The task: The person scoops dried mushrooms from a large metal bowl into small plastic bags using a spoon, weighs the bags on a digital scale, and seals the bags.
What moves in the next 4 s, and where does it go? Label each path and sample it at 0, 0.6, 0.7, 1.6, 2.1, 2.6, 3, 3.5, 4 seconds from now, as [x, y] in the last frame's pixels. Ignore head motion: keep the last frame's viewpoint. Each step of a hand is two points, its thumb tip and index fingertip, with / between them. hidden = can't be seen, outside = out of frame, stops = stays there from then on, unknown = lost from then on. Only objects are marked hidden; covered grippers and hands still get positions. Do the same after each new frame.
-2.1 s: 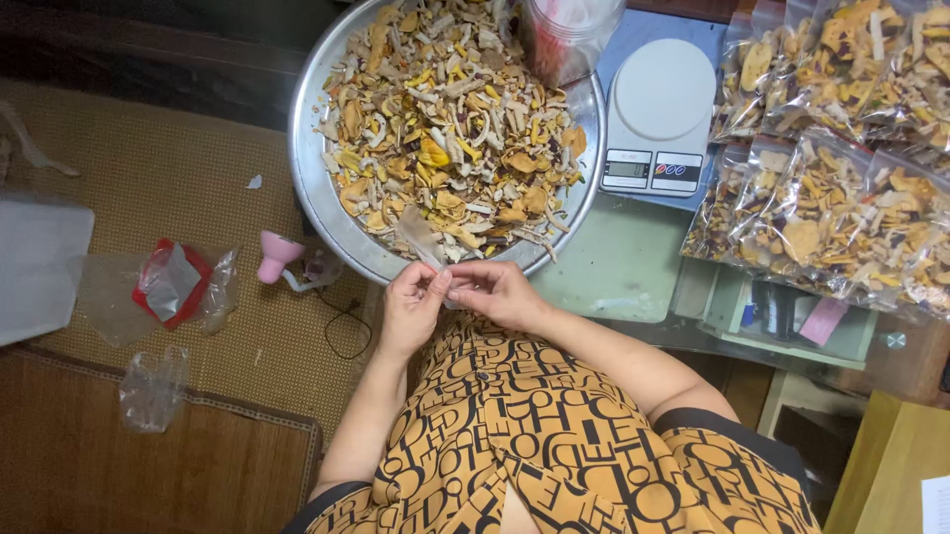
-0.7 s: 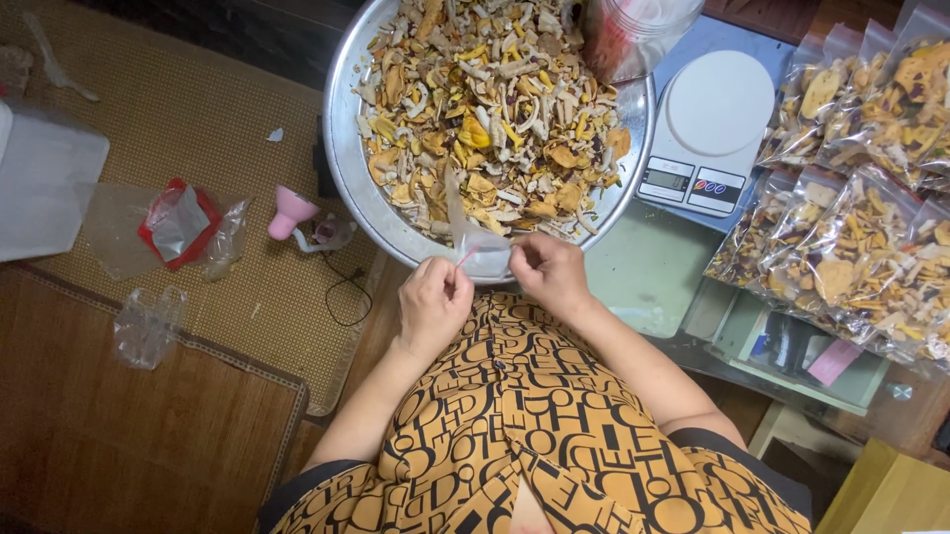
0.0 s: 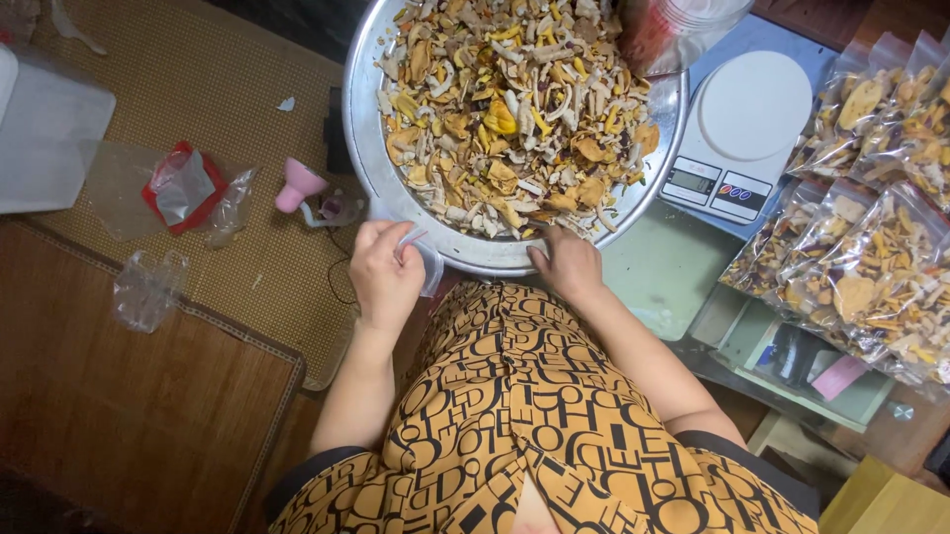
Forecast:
small clear zip bag: [417, 255] [440, 263] [441, 263] [462, 245] [495, 232] [449, 237] [473, 234] [484, 227] [489, 229]
metal spoon: hidden [531, 233] [533, 233] [549, 222] [528, 216] [584, 245] [571, 221] [572, 214] [548, 221]
left hand: [408, 252]/[412, 230] [424, 250]/[430, 231] [422, 250]/[429, 231] [444, 231]/[446, 202] [479, 211]/[482, 186] [430, 223]/[433, 191] [454, 219]/[454, 194] [464, 216]/[465, 184] [473, 217]/[477, 185]
right hand: [535, 251]/[547, 241] [538, 242]/[547, 235] [528, 243]/[536, 229] [568, 211]/[572, 202] [545, 226]/[534, 215] [630, 234]/[623, 220] [602, 206]/[598, 199] [602, 209]/[599, 199] [578, 217]/[572, 204]

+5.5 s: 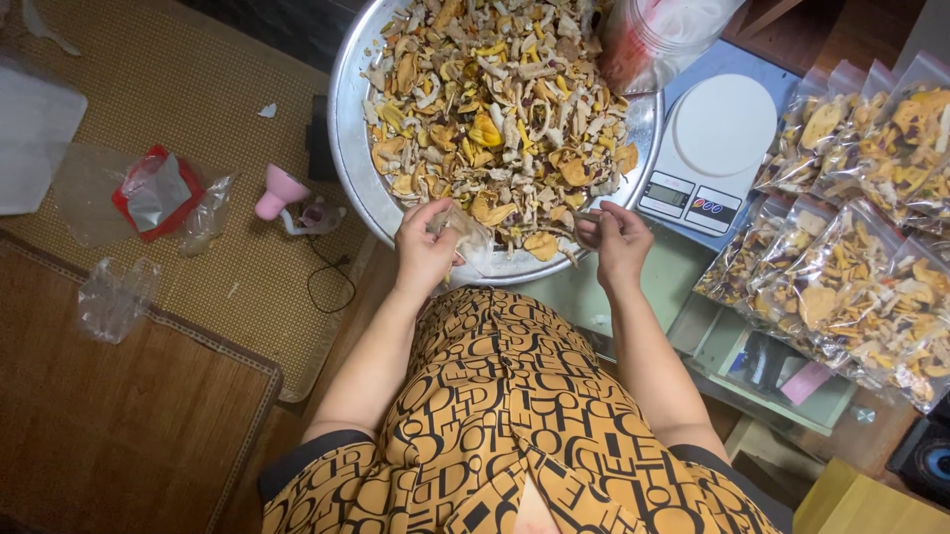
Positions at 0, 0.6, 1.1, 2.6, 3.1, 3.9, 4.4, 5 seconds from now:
metal spoon: [576, 218] [581, 216] [527, 222] [560, 216] [567, 207] [582, 220] [563, 259] [567, 225]
left hand: [448, 232]/[450, 200] [473, 221]/[474, 181] [465, 225]/[467, 186] [444, 231]/[440, 191] stops
right hand: [608, 213]/[605, 203] [616, 212]/[613, 199] [562, 248]/[545, 237] [588, 210]/[584, 202] [600, 202]/[598, 190] [607, 220]/[599, 206] [589, 233]/[580, 231] [598, 216]/[594, 208]

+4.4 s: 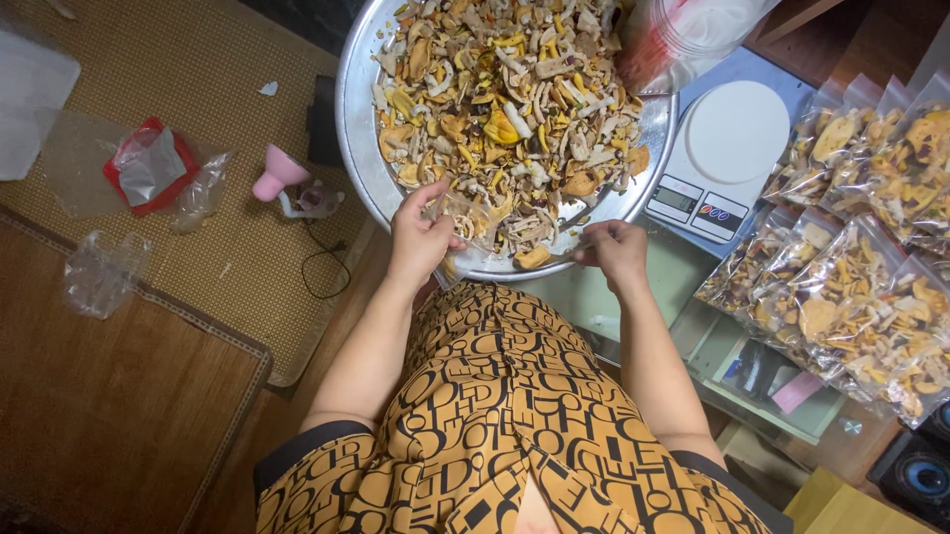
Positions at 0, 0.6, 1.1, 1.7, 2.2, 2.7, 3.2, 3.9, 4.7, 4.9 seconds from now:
small clear zip bag: [465, 227] [473, 225] [479, 224] [488, 232] [469, 228] [474, 229] [478, 230] [481, 229] [461, 228] [465, 228]
metal spoon: [567, 257] [573, 223] [573, 203] [512, 217] [665, 162] [634, 171] [593, 191] [562, 215] [557, 221] [526, 251]
left hand: [444, 220]/[444, 183] [449, 221]/[450, 185] [458, 218]/[459, 185] [469, 214]/[470, 183] [446, 219]/[447, 185] [453, 222]/[454, 187] [454, 219]/[454, 185] [463, 216]/[463, 186] [435, 221]/[434, 182] [438, 224]/[436, 180]
right hand: [594, 232]/[586, 230] [604, 216]/[601, 207] [612, 200]/[609, 186] [550, 241]/[525, 232] [679, 186]/[682, 167] [663, 193]/[660, 176] [626, 195]/[625, 181] [599, 215]/[594, 200] [606, 241]/[596, 230] [565, 252]/[560, 239]

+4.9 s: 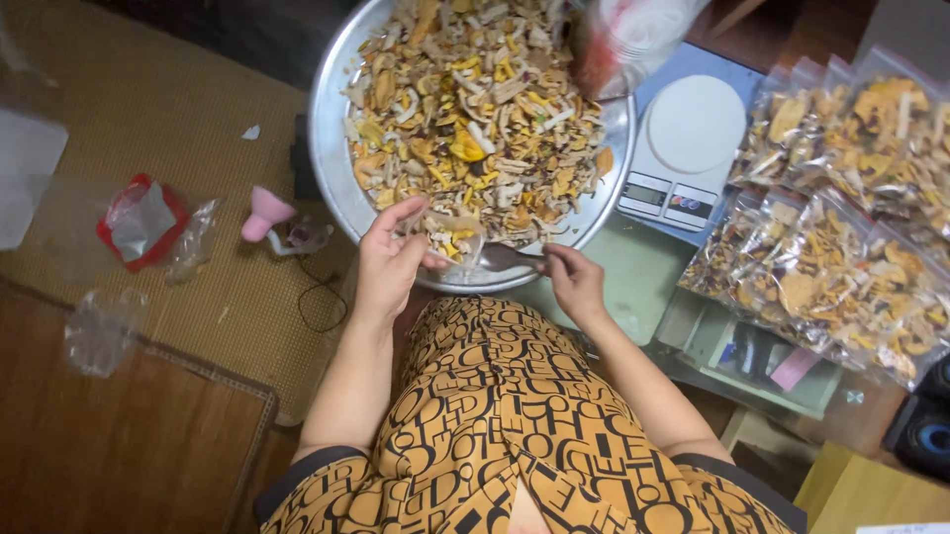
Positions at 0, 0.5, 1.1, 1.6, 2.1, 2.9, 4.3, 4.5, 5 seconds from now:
small clear zip bag: [450, 242] [543, 247] [701, 132] [688, 136] [688, 140] [592, 249] [551, 286] stops
metal spoon: [515, 260] [523, 255] [534, 247] [524, 250] [523, 250] [528, 254] hidden hidden hidden
left hand: [424, 240]/[418, 198] [531, 241]/[553, 188] [512, 250]/[518, 209] [485, 257]/[491, 221] [486, 264]/[490, 229] [524, 250]/[520, 202] [530, 277]/[536, 267] [538, 279]/[543, 274] [526, 269]/[535, 265]
right hand: [553, 257]/[547, 244] [547, 270]/[555, 231] [720, 176]/[726, 158] [679, 214]/[689, 206] [669, 208]/[670, 210] [634, 264]/[613, 264] [591, 276]/[617, 251] [585, 281]/[612, 254] [582, 274]/[610, 240]

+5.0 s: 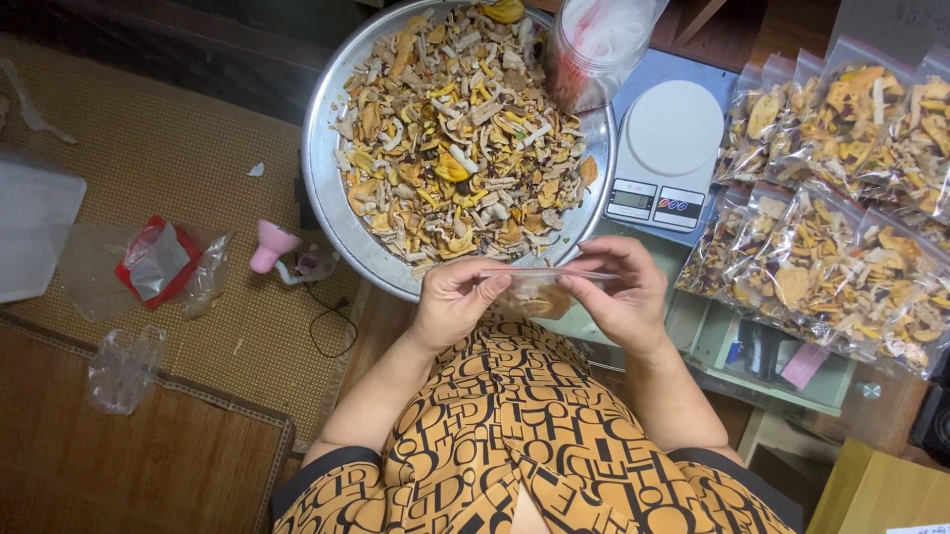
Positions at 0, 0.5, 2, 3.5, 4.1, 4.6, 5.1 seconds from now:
small clear zip bag: [536, 292] [535, 297] [531, 283] [509, 257] [520, 271] [522, 277] [526, 245]
left hand: [506, 279]/[515, 274] [530, 295]/[530, 280] [534, 305]/[536, 254] [482, 224]/[491, 215] [517, 236]/[514, 227] [511, 240]/[511, 234] [525, 288]/[519, 259]
right hand: [564, 278]/[588, 243] [547, 289]/[570, 245] [558, 258]/[583, 230] [526, 303]/[531, 261] [533, 317]/[539, 283] [532, 324]/[534, 286] [545, 289]/[552, 259]

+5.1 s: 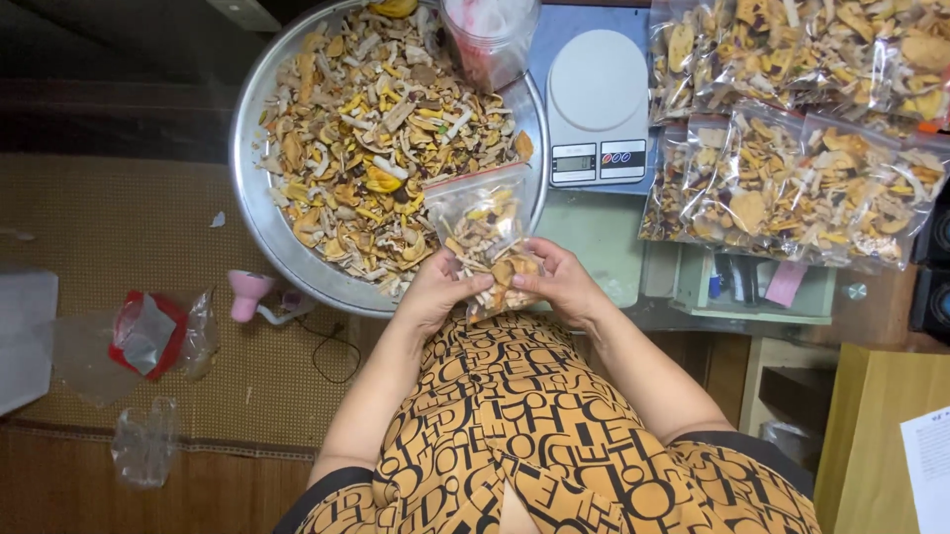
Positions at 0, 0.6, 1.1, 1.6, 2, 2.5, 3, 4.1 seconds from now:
small clear zip bag: [484, 240] [470, 261] [484, 248] [738, 179] [785, 174] [809, 160] [792, 153] [774, 204]
metal spoon: hidden hidden hidden [501, 250] [499, 248] [500, 251] [496, 252] [469, 265]
left hand: [491, 284]/[483, 254] [473, 261]/[468, 244] [481, 272]/[473, 250] [459, 238]/[468, 227] [463, 243]/[472, 231] [468, 245]/[478, 234] [465, 247]/[475, 236] [426, 272]/[434, 256]
right hand: [511, 280]/[514, 248] [511, 288]/[502, 264] [503, 272]/[507, 252] [738, 228]/[742, 214] [793, 201]/[791, 198] [775, 183]/[815, 161] [741, 178]/[797, 142] outside

